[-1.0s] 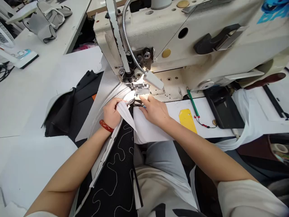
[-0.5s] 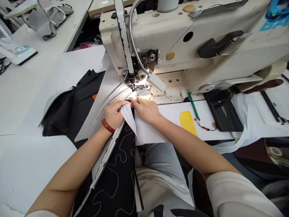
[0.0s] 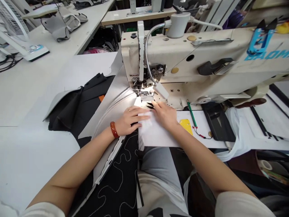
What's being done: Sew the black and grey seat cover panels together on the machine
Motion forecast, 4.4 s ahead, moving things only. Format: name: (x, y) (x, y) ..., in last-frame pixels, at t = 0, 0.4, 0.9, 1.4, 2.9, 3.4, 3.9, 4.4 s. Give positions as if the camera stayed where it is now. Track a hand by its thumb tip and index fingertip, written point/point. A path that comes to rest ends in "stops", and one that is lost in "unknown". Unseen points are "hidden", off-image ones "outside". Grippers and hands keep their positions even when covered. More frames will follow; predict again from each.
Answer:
blue thread snips: (152, 106) (172, 109) stops
black seat cover with orange stripe: (106, 124) (105, 127) (101, 135) (104, 145) (106, 132) (101, 137) (101, 138) (106, 138)
left hand: (142, 121)/(147, 115) (138, 117)/(137, 110) (137, 114)/(138, 111) (136, 109)/(137, 111) (141, 109)/(135, 108) (140, 111)/(136, 108) (136, 113)/(137, 112) (141, 109)/(139, 108)
right hand: (152, 109)/(150, 102) (143, 108)/(140, 104) (146, 106)/(145, 109) (139, 110)/(138, 112) (141, 123)/(139, 111) (139, 123)/(134, 121) (138, 100)/(137, 104) (144, 107)/(140, 104)

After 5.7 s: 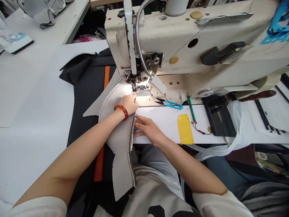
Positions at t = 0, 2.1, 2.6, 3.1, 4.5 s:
black seat cover with orange stripe: (104, 127) (79, 147) (67, 159) (74, 156) (72, 182)
left hand: (134, 103)/(135, 95) (19, 167)/outside outside outside (118, 107)/(118, 96)
right hand: (133, 125)/(127, 116) (107, 118)/(115, 117) (89, 127)/(83, 116) (45, 216)/(22, 212) outside/(99, 208)

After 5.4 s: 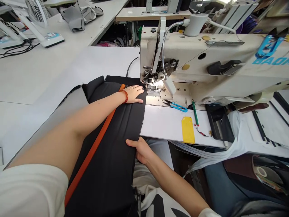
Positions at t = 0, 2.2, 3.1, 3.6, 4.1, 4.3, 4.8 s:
black seat cover with orange stripe: (99, 148) (75, 178) (105, 95) stops
grey panel with white flap: hidden hidden (92, 145) (95, 146) (96, 149) (111, 147) (104, 148)
right hand: (126, 143)/(124, 137) (132, 143)/(137, 151) (99, 144)/(99, 140) (112, 140)/(105, 139) (113, 162)/(106, 164) (133, 159)/(128, 159) (126, 143)/(125, 142)

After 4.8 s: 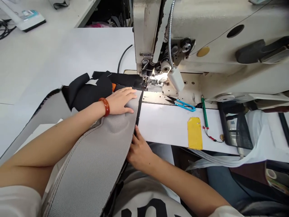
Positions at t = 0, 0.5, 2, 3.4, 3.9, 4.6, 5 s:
black seat cover with orange stripe: (86, 99) (86, 99) (93, 89) (89, 86) stops
grey panel with white flap: (95, 160) (103, 153) (110, 145) (118, 121) (116, 124) (108, 139) (111, 133)
white plastic strip with black edge: hidden hidden hidden outside outside (151, 134) (146, 127)
left hand: (134, 112)/(136, 98) (138, 106)/(141, 93) (144, 100)/(141, 95) (148, 98)/(143, 104) (146, 99)/(144, 95) (139, 97)/(141, 98) (139, 95)/(143, 96)
right hand: (122, 150)/(120, 148) (125, 145)/(123, 146) (130, 152)/(131, 158) outside outside (149, 121)/(144, 114) (139, 119)/(141, 105)

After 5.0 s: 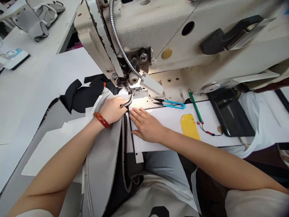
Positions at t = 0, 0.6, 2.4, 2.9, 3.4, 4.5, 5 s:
black seat cover with orange stripe: (72, 108) (72, 108) (66, 115) (66, 114) (66, 112) (83, 183) (83, 183)
grey panel with white flap: (103, 154) (107, 152) (109, 150) (109, 150) (110, 145) (111, 150) (108, 140)
left hand: (123, 106)/(130, 106) (131, 110)/(130, 104) (127, 111)/(130, 103) (136, 113)/(128, 105) (133, 108)/(129, 104) (125, 125)/(126, 116) (81, 91)/(85, 95)
right hand: (130, 130)/(129, 115) (130, 134)/(130, 123) (127, 175)/(135, 179) (122, 171)/(122, 166) (129, 163)/(131, 161) (123, 113)/(119, 104) (117, 109)/(111, 95)

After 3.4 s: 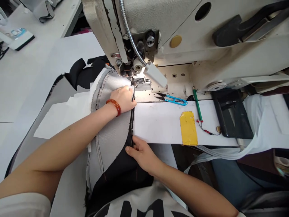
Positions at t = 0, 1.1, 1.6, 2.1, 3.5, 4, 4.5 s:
black seat cover with orange stripe: (68, 96) (81, 165) stops
grey panel with white flap: (108, 133) (109, 137) (107, 129) (107, 130) (109, 124) (109, 121) (110, 120)
left hand: (135, 100)/(131, 96) (125, 116)/(126, 108) (84, 77)/(87, 82) (129, 86)/(130, 91) (130, 106)/(133, 88) (130, 104)/(131, 96) (134, 107)/(133, 96)
right hand: (125, 151)/(127, 149) (124, 104)/(120, 94) (118, 100)/(114, 85) (123, 121)/(118, 121) (130, 123)/(129, 125) (134, 130)/(133, 123) (137, 139)/(129, 129)

